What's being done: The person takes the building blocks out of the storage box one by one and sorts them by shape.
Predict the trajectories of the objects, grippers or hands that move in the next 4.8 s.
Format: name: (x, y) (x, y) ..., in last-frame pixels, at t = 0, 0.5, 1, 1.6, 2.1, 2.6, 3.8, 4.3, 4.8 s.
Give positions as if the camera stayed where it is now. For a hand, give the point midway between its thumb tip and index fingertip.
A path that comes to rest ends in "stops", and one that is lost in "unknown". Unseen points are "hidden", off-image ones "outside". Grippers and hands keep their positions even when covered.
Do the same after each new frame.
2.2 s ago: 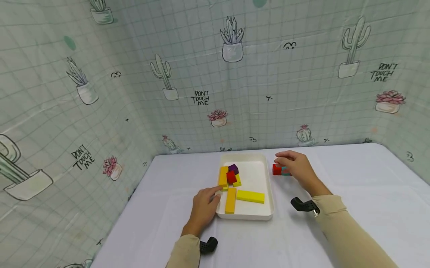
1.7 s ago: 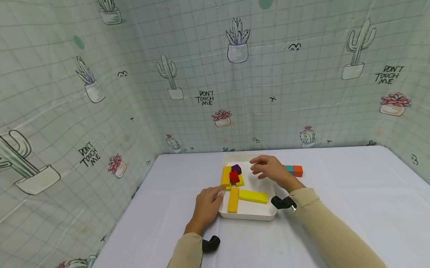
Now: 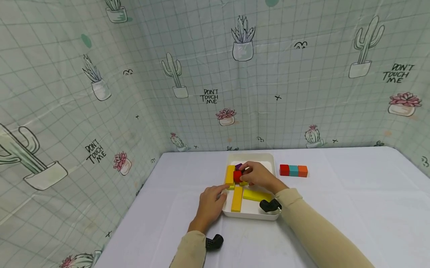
red cube block: (237, 176) (238, 176) (242, 176) (251, 172) (259, 172) (268, 174) (297, 168) (312, 165) (317, 166)
right hand: (241, 174) (242, 174) (245, 173) (254, 170) (263, 169) (272, 170) (300, 164) (314, 160) (317, 161)

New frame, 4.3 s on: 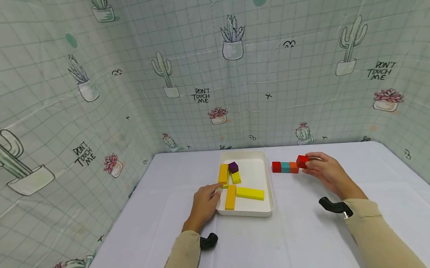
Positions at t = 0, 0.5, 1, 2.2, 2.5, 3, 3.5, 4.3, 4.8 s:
right hand: (304, 157) (307, 157) (307, 159) (305, 162) (305, 163) (304, 163) (305, 164) (303, 158) (277, 156)

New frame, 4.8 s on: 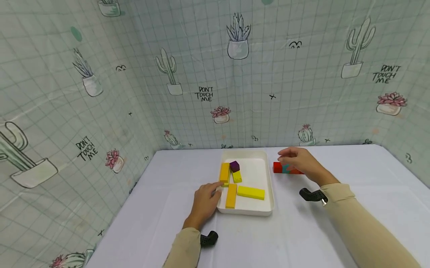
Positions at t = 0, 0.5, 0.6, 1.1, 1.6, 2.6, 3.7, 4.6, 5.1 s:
purple cube block: (234, 166) (234, 166) (234, 166) (234, 166) (234, 166) (234, 167) (240, 159) (257, 160) (271, 162)
right hand: (279, 156) (261, 156) (258, 157) (248, 159) (241, 161) (237, 165) (242, 158) (259, 156) (272, 157)

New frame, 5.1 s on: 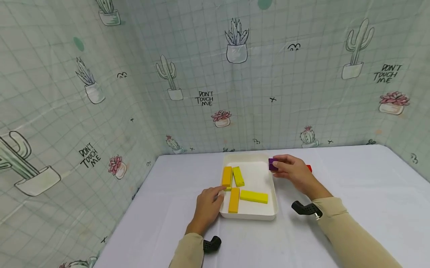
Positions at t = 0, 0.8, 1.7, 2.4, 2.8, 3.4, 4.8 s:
purple cube block: (273, 165) (298, 159) (319, 165) (318, 168) (318, 169) (316, 170) (317, 173)
right hand: (273, 159) (300, 154) (319, 160) (318, 163) (319, 163) (317, 165) (325, 162)

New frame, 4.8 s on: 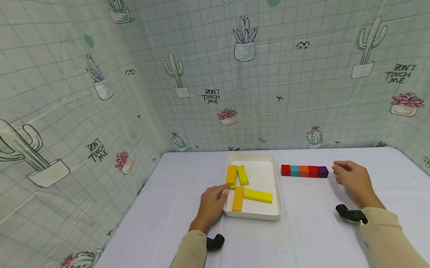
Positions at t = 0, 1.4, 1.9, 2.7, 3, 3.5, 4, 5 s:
long yellow block: (258, 196) (258, 196) (258, 196) (259, 199) (259, 201) (259, 202) (258, 197) (259, 181)
right hand: (332, 163) (276, 168) (256, 178) (252, 191) (252, 194) (254, 198) (253, 192) (256, 172)

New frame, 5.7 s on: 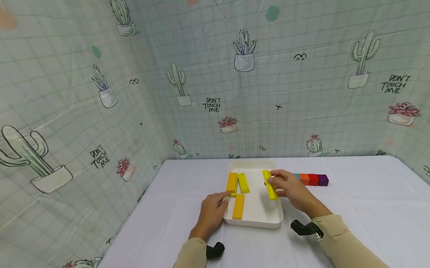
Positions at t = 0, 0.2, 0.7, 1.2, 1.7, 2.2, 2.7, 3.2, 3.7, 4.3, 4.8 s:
long yellow block: (270, 185) (271, 183) (279, 184) (286, 184) (297, 189) (297, 195) (296, 199) (296, 200) (296, 206) stops
right hand: (269, 174) (270, 173) (277, 173) (286, 173) (299, 178) (297, 185) (296, 189) (296, 191) (298, 188) (278, 183) (260, 185)

